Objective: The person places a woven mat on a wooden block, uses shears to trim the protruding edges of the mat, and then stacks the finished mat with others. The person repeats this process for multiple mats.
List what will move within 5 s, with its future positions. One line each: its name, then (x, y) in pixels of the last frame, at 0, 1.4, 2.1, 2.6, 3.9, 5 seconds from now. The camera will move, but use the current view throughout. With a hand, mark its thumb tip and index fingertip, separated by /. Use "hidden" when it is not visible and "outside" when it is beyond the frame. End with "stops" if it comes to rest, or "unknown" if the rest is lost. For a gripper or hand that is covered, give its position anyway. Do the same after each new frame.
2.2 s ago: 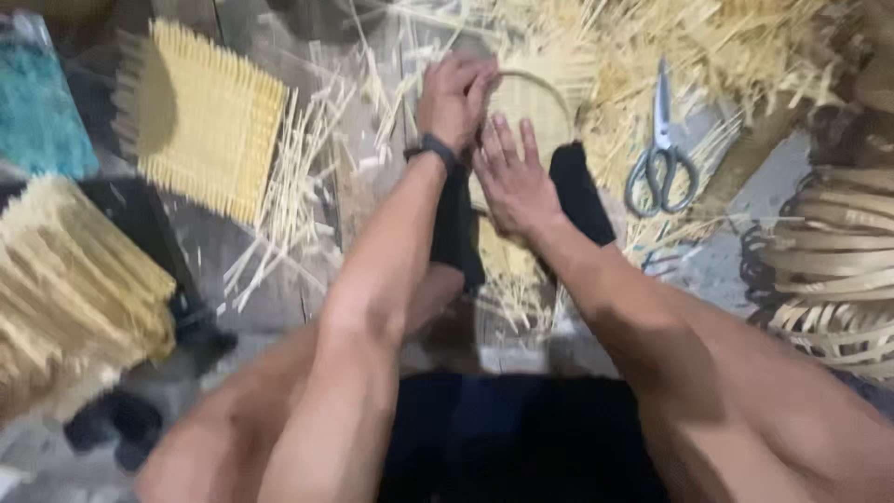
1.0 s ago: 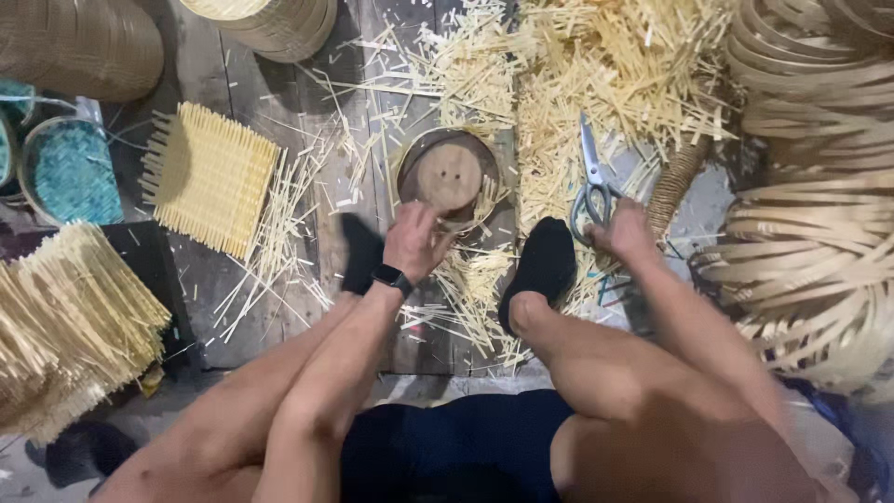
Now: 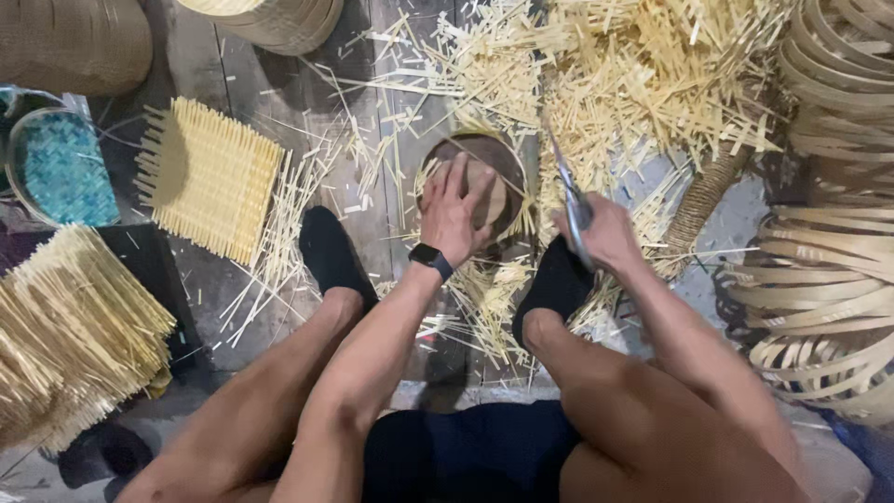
metal shears with grey handles: (573, 203) (563, 164) (560, 162) (565, 167) (559, 164) (596, 102)
round wooden block: (474, 186) (480, 190) (483, 191) (488, 195) (484, 201) (503, 214)
woven mat with round bamboo rim: (474, 189) (480, 190) (483, 191) (488, 195) (484, 201) (504, 210)
left hand: (492, 230)/(495, 170) (491, 233)/(479, 161) (496, 229)/(480, 160) (484, 236)/(492, 166) (507, 239)/(487, 167) (490, 160)/(486, 157)
right hand: (551, 216)/(580, 222) (574, 184)/(600, 171) (585, 182)/(605, 163) (576, 189)/(609, 171) (576, 187)/(606, 177) (547, 191)/(552, 192)

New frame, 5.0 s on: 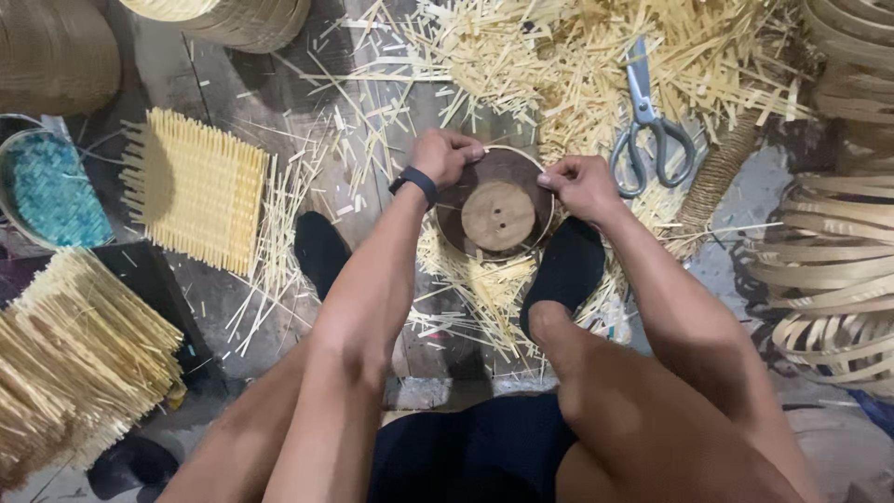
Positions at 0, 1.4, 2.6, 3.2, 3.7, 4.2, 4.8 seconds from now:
round wooden block: (496, 207) (519, 187) (628, 159) (620, 156) (453, 180) stops
woven mat with round bamboo rim: (496, 203) (499, 169) outside outside hidden hidden hidden
square woven bamboo mat: (198, 190) (198, 190) (198, 190) (198, 190) (198, 190) (181, 181) (170, 180)
left hand: (477, 150)/(474, 147) (476, 221)/(464, 190) (228, 36)/outside (199, 26)/outside (378, 162)/(373, 159) (241, 223)/(203, 214) (230, 212)/(206, 210)
right hand: (541, 179)/(546, 179) (502, 224)/(541, 161) (604, 179)/(659, 119) (605, 160)/(666, 105) (494, 174)/(505, 185) (528, 205)/(525, 208) (529, 206)/(527, 207)

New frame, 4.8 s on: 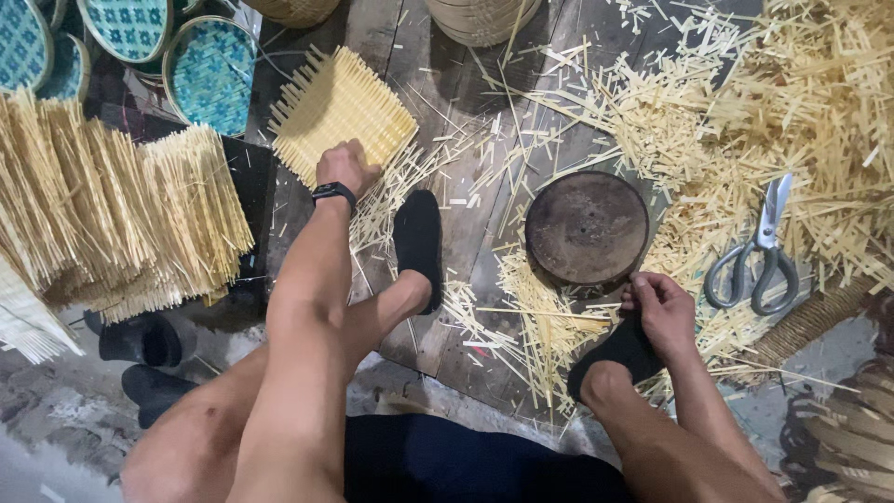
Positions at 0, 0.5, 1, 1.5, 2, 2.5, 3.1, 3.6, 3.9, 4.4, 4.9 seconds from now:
square woven bamboo mat: (344, 119) (475, 118) (604, 238) (602, 240) (613, 262) stops
thin bamboo hoop: hidden hidden hidden hidden hidden outside (887, 441) (683, 439) (682, 436) (678, 332) (650, 307)
left hand: (376, 167)/(357, 156) (435, 171)/(434, 160) (552, 221)/(534, 208) (537, 221)/(523, 209) (500, 194)/(480, 173) (488, 194)/(475, 175) (750, 303)/(770, 278) (724, 257)/(717, 341) (673, 233)/(663, 316) (603, 180)/(606, 219) (584, 181)/(554, 224)
right hand: (639, 280)/(633, 280) (681, 256)/(659, 255) (642, 260)/(652, 255) (680, 265)/(715, 256) outside outside outside (685, 359)/(704, 359) (672, 330)/(680, 338) outside/(837, 330) (814, 264)/(782, 304)

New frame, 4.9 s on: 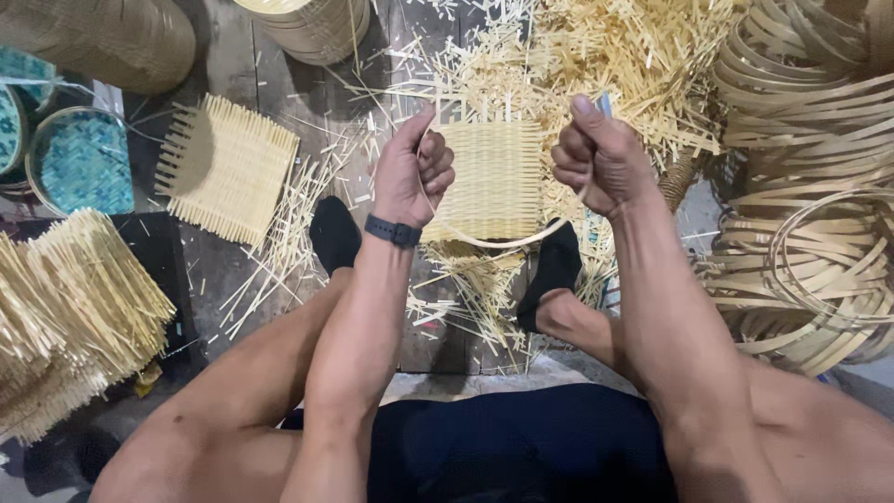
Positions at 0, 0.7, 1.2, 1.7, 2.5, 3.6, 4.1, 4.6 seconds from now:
metal shears with grey handles: (605, 109) (605, 109) (605, 109) (605, 109) (605, 109) (619, 159) (607, 179) (549, 155)
square woven bamboo mat: (483, 180) (483, 180) (483, 180) (483, 180) (495, 160) (483, 179) (486, 155) (486, 169)
thin bamboo hoop: (506, 189) (477, 188) (482, 184) (480, 192) (489, 173) (474, 189) (481, 166) (479, 178)
left hand: (419, 109)/(411, 153) (429, 185)/(425, 178) (430, 179)/(425, 173) (431, 190)/(425, 183) (470, 130)/(472, 131) (452, 231)/(460, 214) (493, 205)/(477, 142) (499, 203)/(465, 152)
right hand: (586, 103)/(584, 144) (527, 181)/(530, 171) (531, 171)/(534, 166) (527, 181)/(535, 173) (467, 219)/(468, 177) (603, 210)/(613, 194) (584, 218)/(596, 213) (555, 193)/(576, 180)

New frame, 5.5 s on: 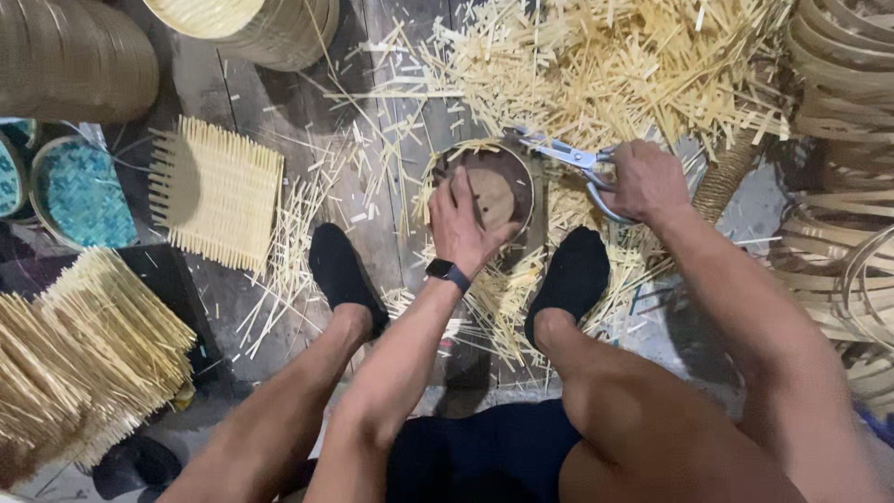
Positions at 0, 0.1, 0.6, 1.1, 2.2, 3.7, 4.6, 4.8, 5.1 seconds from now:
metal shears with grey handles: (580, 161) (568, 167) (548, 160) (554, 162) (547, 162) (665, 110) (641, 124) stops
round wooden block: (482, 196) (482, 192) (486, 200) (479, 197) (477, 196) (492, 207) (506, 203) (508, 196) (510, 184)
square woven bamboo mat: (482, 196) (482, 192) (484, 198) (477, 194) (478, 192) (492, 206) (506, 204) (508, 199) (510, 185)
thin bamboo hoop: (482, 196) (482, 192) (487, 200) (479, 197) (478, 196) (492, 206) (506, 204) (508, 199) (510, 185)
left hand: (509, 228)/(457, 165) (509, 228)/(468, 160) (506, 239)/(494, 166) (494, 242)/(488, 168) (497, 234)/(473, 159) (480, 155)/(479, 153) (455, 200)/(448, 194) (451, 199)/(456, 195) (484, 223)/(489, 232)
right hand: (581, 187)/(618, 164) (576, 190)/(610, 161) (576, 177)/(602, 150) (563, 183)/(599, 161) (572, 184)/(602, 172) (608, 176)/(637, 142) (554, 209)/(557, 213) (559, 209)/(557, 208) (551, 209)/(548, 219)

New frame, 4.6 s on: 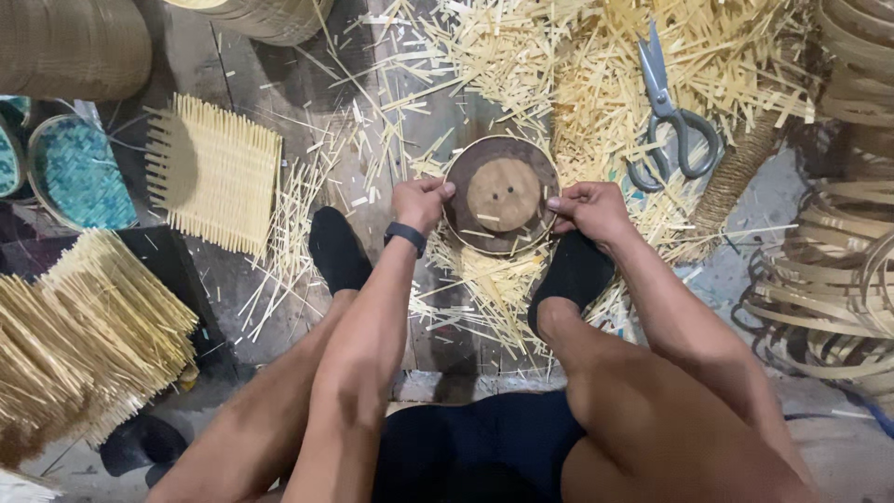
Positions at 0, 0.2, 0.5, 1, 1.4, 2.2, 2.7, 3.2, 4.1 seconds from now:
round wooden block: (501, 194) (504, 186) (505, 174) (523, 170) (640, 164) (631, 163) (618, 161) (448, 183) (462, 213)
square woven bamboo mat: (501, 194) (504, 189) (506, 176) (513, 154) (463, 164) outside outside hidden hidden
thin bamboo hoop: (501, 194) (504, 189) (506, 176) (516, 154) (460, 164) outside outside hidden hidden
square woven bamboo mat: (214, 175) (214, 175) (214, 175) (214, 175) (214, 175) (214, 175) (214, 175) (214, 175) (390, 141)
left hand: (449, 190)/(442, 184) (445, 189)/(451, 185) (479, 214)/(485, 223) (489, 182)/(485, 151) (435, 154)/(414, 140) outside (265, 9)/outside (391, 157)/(377, 143) (393, 215)/(408, 203)
right hand: (551, 200)/(554, 204) (556, 200)/(554, 199) (548, 200)/(545, 210) (518, 193)/(554, 145) (619, 176)/(680, 118) (612, 174)/(671, 120) (613, 162)/(668, 111) (520, 172)/(516, 172) (568, 154)/(538, 166)

